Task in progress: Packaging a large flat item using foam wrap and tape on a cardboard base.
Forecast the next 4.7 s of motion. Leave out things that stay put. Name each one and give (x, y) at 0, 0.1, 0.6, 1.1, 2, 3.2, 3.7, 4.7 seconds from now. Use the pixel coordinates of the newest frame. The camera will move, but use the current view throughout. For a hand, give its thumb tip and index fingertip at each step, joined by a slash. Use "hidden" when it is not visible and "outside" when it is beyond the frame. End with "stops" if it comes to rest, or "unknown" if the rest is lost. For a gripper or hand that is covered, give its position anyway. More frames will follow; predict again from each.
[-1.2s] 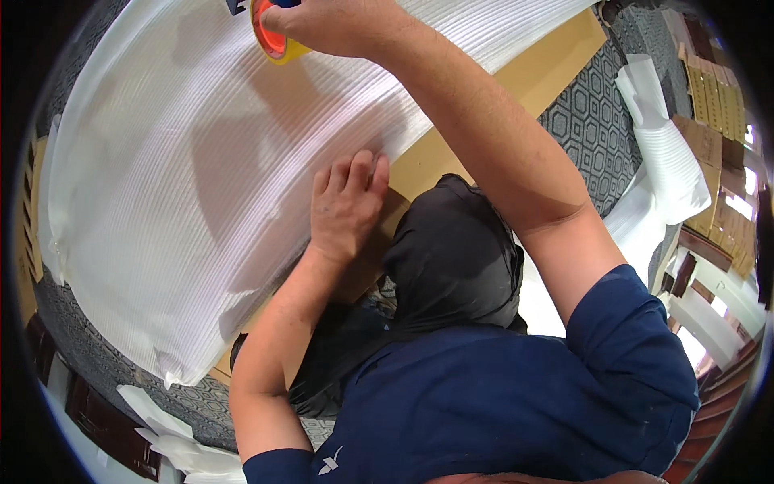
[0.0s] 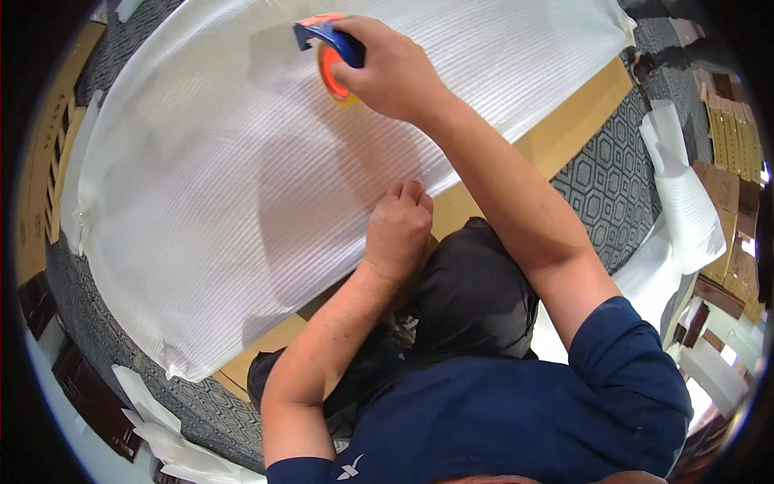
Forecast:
blue and orange tape dispenser with yellow tape roll: (335, 56) (339, 50) (467, 157) (475, 225) (466, 211) (494, 200) (549, 86) outside
left hand: (425, 208)/(421, 202) (418, 201)/(413, 195) (416, 193)/(404, 203) (413, 189)/(397, 202) (437, 190)/(454, 160) (436, 186)/(443, 148) (383, 229)/(380, 175) (330, 281)/(294, 239)
right hand: (341, 65)/(342, 30) (347, 69)/(346, 28) (492, 206)/(480, 151) (492, 269)/(488, 233) (461, 231)/(457, 210) (506, 203)/(477, 187) (580, 95)/(553, 87) outside

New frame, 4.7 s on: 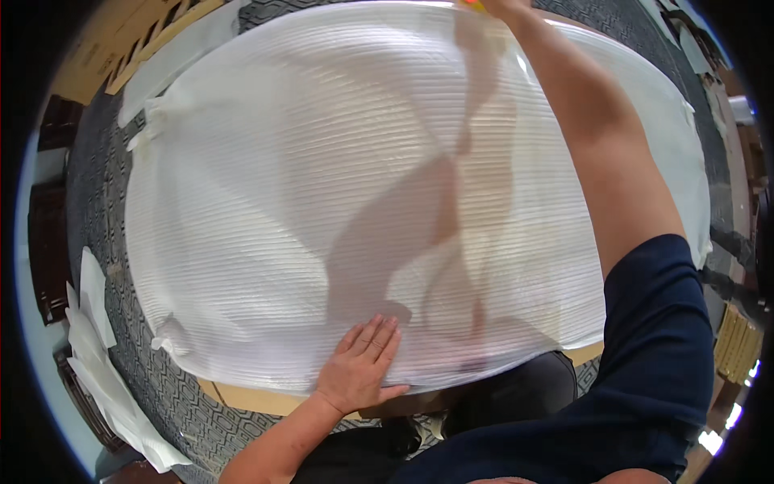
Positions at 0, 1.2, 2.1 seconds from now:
blue and orange tape dispenser with yellow tape roll: (475, 4) (595, 320) (607, 385)
left hand: (409, 380)/(398, 327) (391, 347)/(364, 316) (369, 357)/(347, 348)
right hand: outside (602, 351)/(601, 331) (612, 414)/(614, 388)

